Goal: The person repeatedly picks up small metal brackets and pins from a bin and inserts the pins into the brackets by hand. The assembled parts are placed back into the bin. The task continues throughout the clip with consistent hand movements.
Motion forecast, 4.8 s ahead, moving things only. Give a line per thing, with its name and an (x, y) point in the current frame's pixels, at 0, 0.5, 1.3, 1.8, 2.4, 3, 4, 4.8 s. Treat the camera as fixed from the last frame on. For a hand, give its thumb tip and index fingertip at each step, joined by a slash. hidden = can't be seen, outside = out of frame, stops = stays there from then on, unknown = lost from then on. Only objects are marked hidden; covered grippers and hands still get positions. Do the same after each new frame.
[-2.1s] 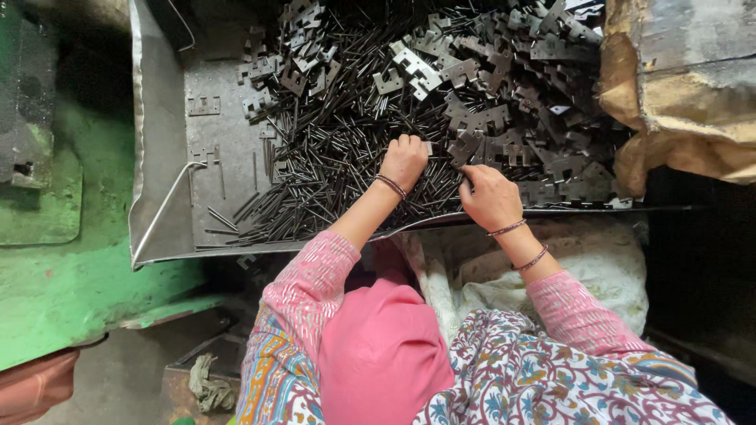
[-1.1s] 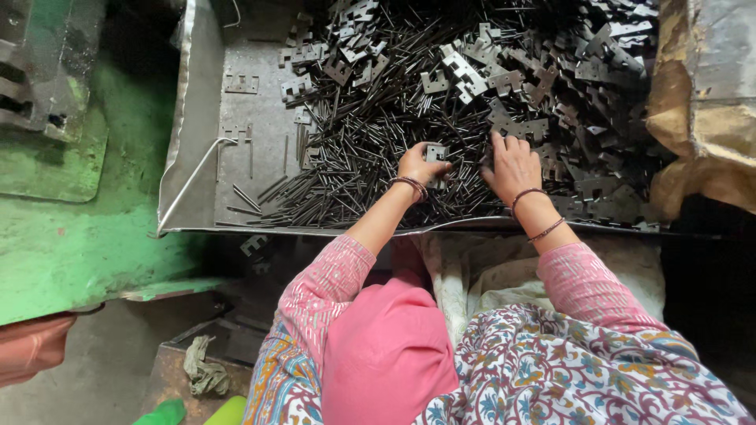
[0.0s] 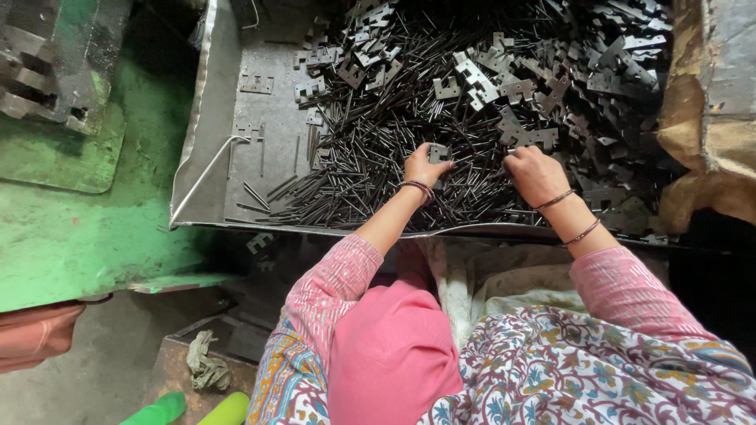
small notched metal bracket: (438, 157) (439, 158) (443, 152) (448, 153) (444, 157) (442, 156) (448, 156) (564, 89)
dark notched hinge plate: (470, 172) (448, 166) (450, 170) (454, 170) (452, 171) (450, 170) (453, 170) (574, 102)
left hand: (452, 165)/(440, 151) (428, 135)/(443, 148) (447, 151)/(448, 145) (450, 156)/(451, 146) (446, 152)/(447, 151) (446, 151)/(447, 150) (449, 149)/(452, 146) (446, 145)/(459, 150)
right hand: (513, 174)/(513, 169) (453, 169)/(450, 160) (462, 172)/(455, 159) (459, 162)/(469, 151) (453, 170)/(467, 158) (455, 169)/(464, 154) (449, 185)/(462, 150) (566, 116)/(577, 90)

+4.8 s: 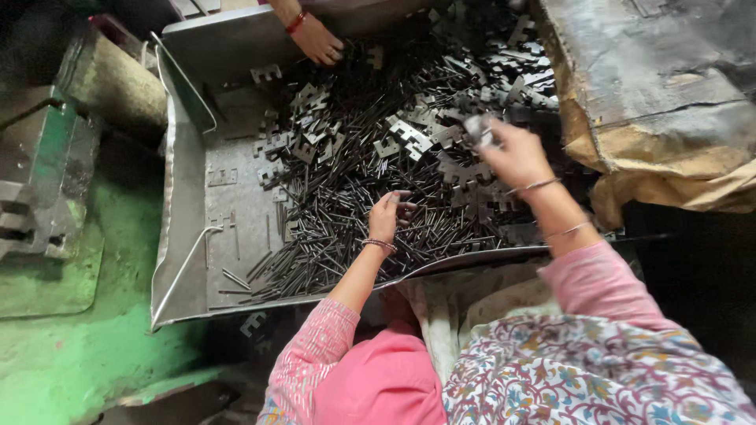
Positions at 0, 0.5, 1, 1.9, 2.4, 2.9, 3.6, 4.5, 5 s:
small notched metal bracket: hidden (281, 233) (281, 233) (301, 221) (313, 214) (351, 225) (347, 227) hidden hidden
left hand: (395, 193)/(409, 194) (406, 201)/(415, 205) (398, 205)/(401, 203) (292, 224)/(280, 223) (320, 225)/(322, 218) (348, 222)/(342, 215) (356, 238)/(340, 223) (365, 233)/(376, 225) (362, 249)/(366, 246)

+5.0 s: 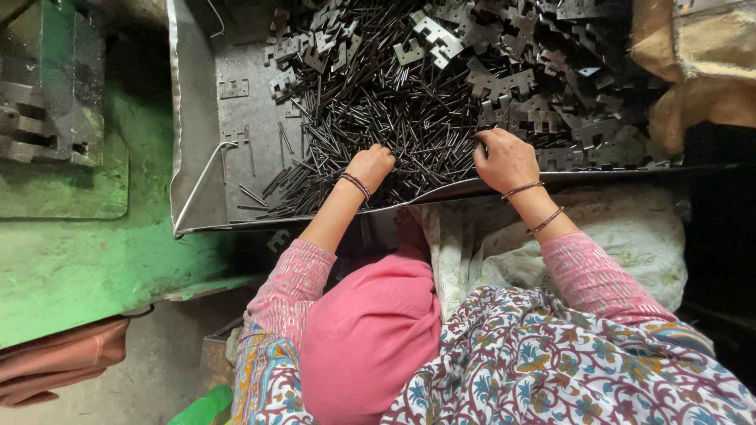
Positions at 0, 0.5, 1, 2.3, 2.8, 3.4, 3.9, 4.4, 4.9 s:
small notched metal bracket: hidden (409, 140) (407, 140) (410, 145) (413, 148) (410, 127) (421, 130) outside hidden
dark notched hinge plate: hidden hidden hidden (444, 122) (419, 151) (421, 138) (434, 138) outside hidden
left hand: (381, 169)/(385, 166) (420, 133)/(413, 117) (420, 141)/(414, 120) (404, 119)/(408, 122) (400, 114)/(418, 131) (415, 126)/(420, 113) (422, 127)/(427, 119) (418, 123)/(431, 125) (420, 128)/(425, 123)
right hand: (478, 146)/(477, 137) (481, 144)/(479, 132) (489, 129)/(480, 118) (464, 115)/(463, 110) (412, 130)/(406, 127) (418, 155)/(421, 127) (432, 142)/(433, 125) outside outside

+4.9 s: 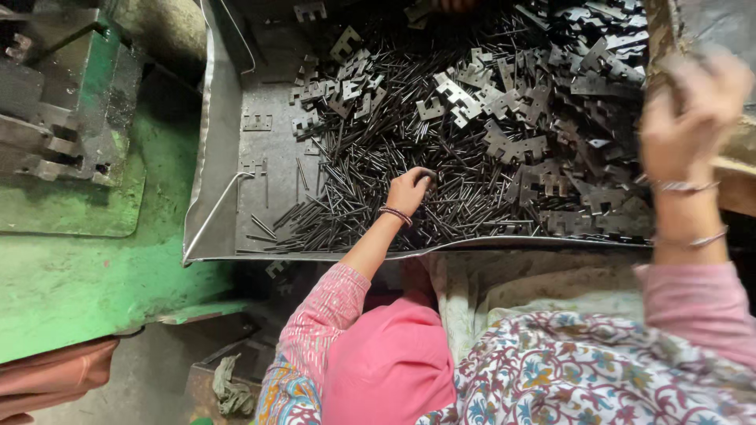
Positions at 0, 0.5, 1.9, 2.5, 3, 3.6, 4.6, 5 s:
small notched metal bracket: (306, 124) (306, 124) hidden (309, 155) (418, 170) (425, 186) (430, 182) (432, 181)
left hand: (428, 178)/(432, 173) (336, 162)/(333, 162) (281, 187)/(268, 179) (311, 149)/(297, 129) (411, 179)/(419, 165) (429, 193)/(428, 182) (431, 186)/(433, 184) (436, 186)/(432, 179)
right hand: (665, 101)/(667, 79) (473, 212)/(473, 200) (476, 203)/(478, 189) (484, 196)/(490, 179) (504, 195)/(511, 180) (524, 193)/(527, 178) (506, 188)/(522, 178) (504, 190)/(522, 178)

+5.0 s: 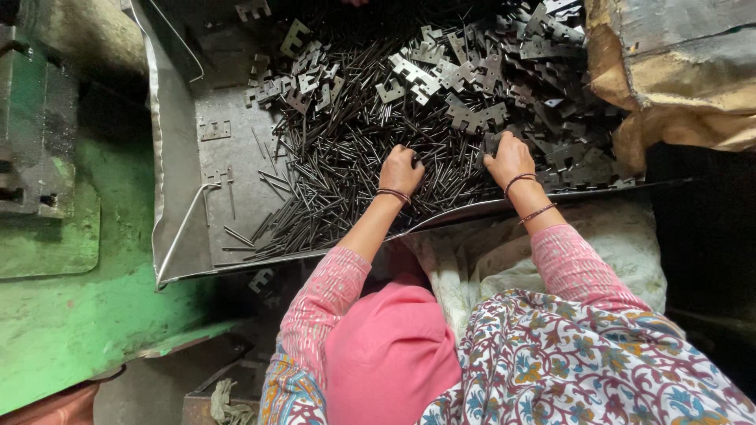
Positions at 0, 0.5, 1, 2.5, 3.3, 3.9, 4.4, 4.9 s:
small notched metal bracket: (415, 159) (408, 147) (392, 143) (400, 162) (399, 170) (406, 167) outside hidden
dark notched hinge plate: (491, 144) (471, 146) (464, 150) (441, 158) (407, 174) (411, 173) outside hidden
left hand: (420, 163)/(415, 157) (414, 150)/(416, 137) (404, 142)/(398, 132) (410, 166)/(409, 157) (388, 147)/(407, 153) (398, 158)/(405, 151) (387, 151)/(401, 152) (415, 173)/(419, 168)
right hand: (487, 157)/(503, 142) (471, 157)/(472, 140) (468, 162)/(464, 145) (439, 169)/(435, 156) (406, 185)/(407, 166) (416, 188)/(409, 167) outside (582, 66)/(581, 54)

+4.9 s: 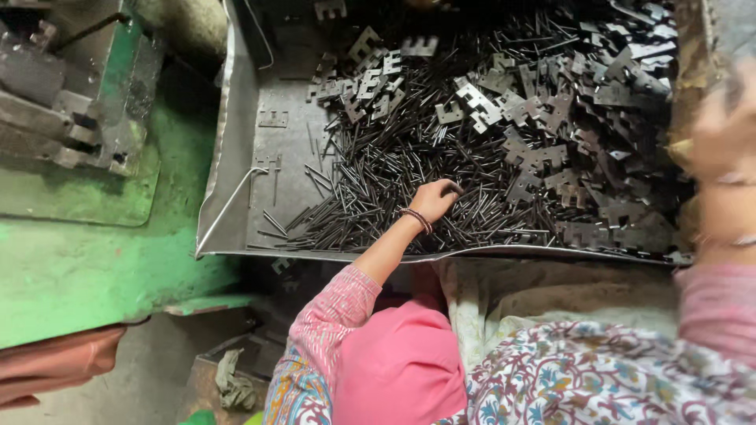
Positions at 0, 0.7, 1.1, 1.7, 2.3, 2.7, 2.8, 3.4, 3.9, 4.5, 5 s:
small notched metal bracket: hidden hidden hidden (317, 119) (343, 123) (363, 126) (369, 126) (450, 191) (446, 188) (452, 173) hidden
dark notched hinge plate: (523, 187) (523, 187) (523, 187) (523, 187) (523, 187) (508, 182) (504, 180) (483, 184) (455, 196) (456, 180) hidden
left hand: (457, 192)/(462, 187) (346, 111)/(349, 102) (345, 121)/(348, 116) (342, 112)/(339, 108) (342, 141)/(340, 139) (348, 134)/(345, 134) (370, 133)/(366, 128) (458, 194)/(457, 178) (445, 175)/(453, 176) (450, 173)/(458, 164) (452, 172)/(464, 173)
right hand: (666, 126)/(667, 114) (494, 212)/(495, 202) (495, 207)/(494, 199) (494, 207)/(494, 198) (496, 206)/(497, 200) (503, 203)/(518, 178) (500, 206)/(520, 174) (489, 203)/(496, 170) (457, 214)/(452, 186) (456, 191)/(462, 176) unknown

